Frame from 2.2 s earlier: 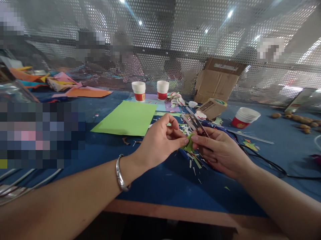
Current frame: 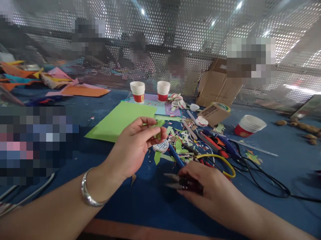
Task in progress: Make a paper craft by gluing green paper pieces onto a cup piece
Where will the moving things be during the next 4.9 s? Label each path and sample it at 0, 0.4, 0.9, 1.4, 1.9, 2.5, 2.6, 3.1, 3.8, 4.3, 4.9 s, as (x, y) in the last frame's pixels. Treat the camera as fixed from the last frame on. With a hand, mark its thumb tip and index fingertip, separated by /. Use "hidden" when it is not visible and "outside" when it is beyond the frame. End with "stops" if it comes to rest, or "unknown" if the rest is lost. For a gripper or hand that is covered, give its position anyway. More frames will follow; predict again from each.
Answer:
small green paper cutout: (159, 127) (157, 125) (159, 125) (161, 125) (177, 137) (175, 138) (176, 138) (179, 140) (179, 143) (168, 157) (153, 175)
dark thread snips: (185, 183) (183, 191) stops
left hand: (163, 126)/(155, 124) (161, 124)/(153, 122) (163, 126)/(157, 124) (164, 126)/(158, 125) (178, 139)/(172, 135) (180, 139)/(172, 136) (180, 139)/(174, 137) (177, 133)/(176, 137) (182, 137)/(179, 142) (163, 158)/(163, 160) (148, 178)/(152, 178)
right hand: (184, 189)/(180, 182) (187, 177)/(184, 177) (186, 151)/(182, 154) (186, 151)/(183, 155) (182, 137)/(184, 135) (178, 137)/(179, 137) (178, 138)/(179, 137) (182, 133)/(185, 128) (183, 136)/(184, 131) (174, 157)/(170, 155) (167, 180)/(157, 178)

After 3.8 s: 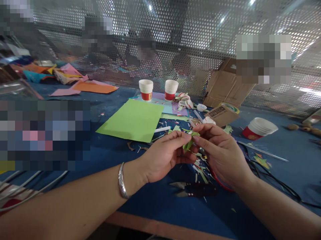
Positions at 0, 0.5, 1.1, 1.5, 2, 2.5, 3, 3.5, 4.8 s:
small green paper cutout: (190, 142) (178, 155) (162, 172) (164, 170) (181, 163) (190, 155) (190, 152) (193, 147) (189, 143)
left hand: (194, 136)/(190, 141) (173, 156)/(173, 158) (157, 175)/(161, 174) (156, 172)/(161, 175) (182, 168)/(178, 166) (201, 154)/(190, 151) (198, 153)/(187, 150) (197, 151)/(189, 145) (191, 143)/(184, 139)
right hand: (194, 136)/(195, 131) (184, 155)/(180, 153) (176, 177)/(166, 175) (174, 178)/(168, 172) (186, 160)/(182, 161) (197, 148)/(192, 147) (195, 147)/(189, 145) (195, 148)/(190, 142) (196, 148)/(190, 131)

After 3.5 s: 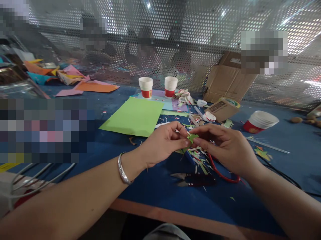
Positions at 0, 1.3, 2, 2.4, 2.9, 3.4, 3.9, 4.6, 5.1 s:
small green paper cutout: (191, 139) (187, 136) (188, 138) (185, 139) (186, 132) (187, 142) (176, 123) (172, 120) (184, 126)
dark thread snips: (194, 180) (194, 180) (194, 180) (194, 180) (194, 180) (194, 180) (194, 180) (196, 135) (193, 128)
left hand: (194, 143)/(187, 137) (189, 135)/(183, 132) (192, 143)/(185, 139) (193, 145)/(184, 136) (192, 131)/(185, 122) (187, 145)/(189, 141) (175, 122)/(174, 126) (175, 119)/(172, 122) (185, 129)/(183, 131)
right hand: (193, 140)/(189, 134) (194, 140)/(188, 124) (191, 139)/(187, 140) (190, 140)/(189, 144) (188, 136)/(189, 143) (189, 146)/(191, 151) (194, 161)/(196, 164) (195, 148)/(203, 149) (190, 134)/(192, 135)

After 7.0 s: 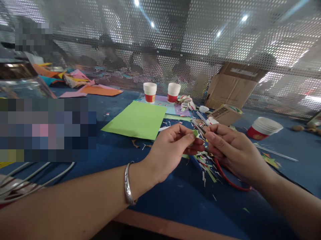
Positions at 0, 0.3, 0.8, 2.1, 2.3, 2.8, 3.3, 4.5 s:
small green paper cutout: (195, 134) (195, 135) (195, 137) (197, 134) (197, 134) (196, 135) (192, 146) (184, 183)
dark thread snips: (202, 130) (201, 131) (200, 130) (203, 130) (202, 131) (202, 130) (204, 132) (205, 148)
left hand: (197, 134)/(193, 138) (197, 136)/(193, 139) (197, 138)/(195, 141) (199, 134)/(196, 137) (198, 135)/(197, 137) (197, 135)/(196, 138) (195, 148)/(193, 149) (174, 132)/(178, 130)
right hand: (206, 133)/(205, 139) (201, 140)/(203, 141) (202, 140)/(204, 143) (202, 138)/(204, 141) (203, 139)/(205, 142) (202, 137)/(204, 140) (199, 141)/(206, 141) (201, 153)/(205, 151)

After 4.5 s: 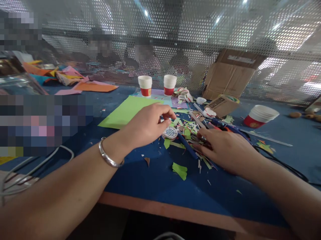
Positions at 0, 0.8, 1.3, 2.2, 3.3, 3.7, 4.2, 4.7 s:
patterned round cup piece with green strips: (170, 133) (174, 138) (174, 145) (177, 152) (185, 127) (177, 115) (169, 111) (170, 114)
blue hot glue gun: (226, 127) (226, 127) (226, 127) (226, 127) (226, 127) (226, 127) (226, 127) (229, 117)
left hand: (168, 123)/(173, 121) (172, 138)/(175, 124) (173, 138)/(176, 138) (182, 162)/(185, 142) (191, 129)/(189, 119) (181, 114)/(179, 109) (168, 110)/(170, 106) (169, 113)/(166, 113)
right hand: (196, 143)/(200, 140) (196, 138)/(196, 136) (194, 139)/(189, 137) (195, 139)/(189, 138) (195, 132)/(195, 116) (215, 117)/(212, 114) (229, 130)/(241, 136) (236, 125)/(239, 127)

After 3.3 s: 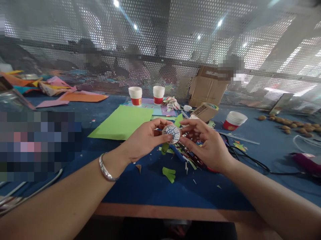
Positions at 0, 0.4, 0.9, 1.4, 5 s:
patterned round cup piece with green strips: (171, 135) (164, 124) (157, 121) (158, 124) (167, 130)
blue hot glue gun: (214, 135) (214, 135) (214, 135) (210, 128) (212, 125)
left hand: (176, 136)/(175, 127) (168, 124)/(166, 119) (157, 120)/(159, 117) (158, 123)/(155, 123) (166, 132)/(165, 127)
right hand: (180, 139)/(179, 124) (196, 125)/(194, 122) (211, 134)/(220, 139) (216, 130)/(218, 132) (202, 137)/(197, 137)

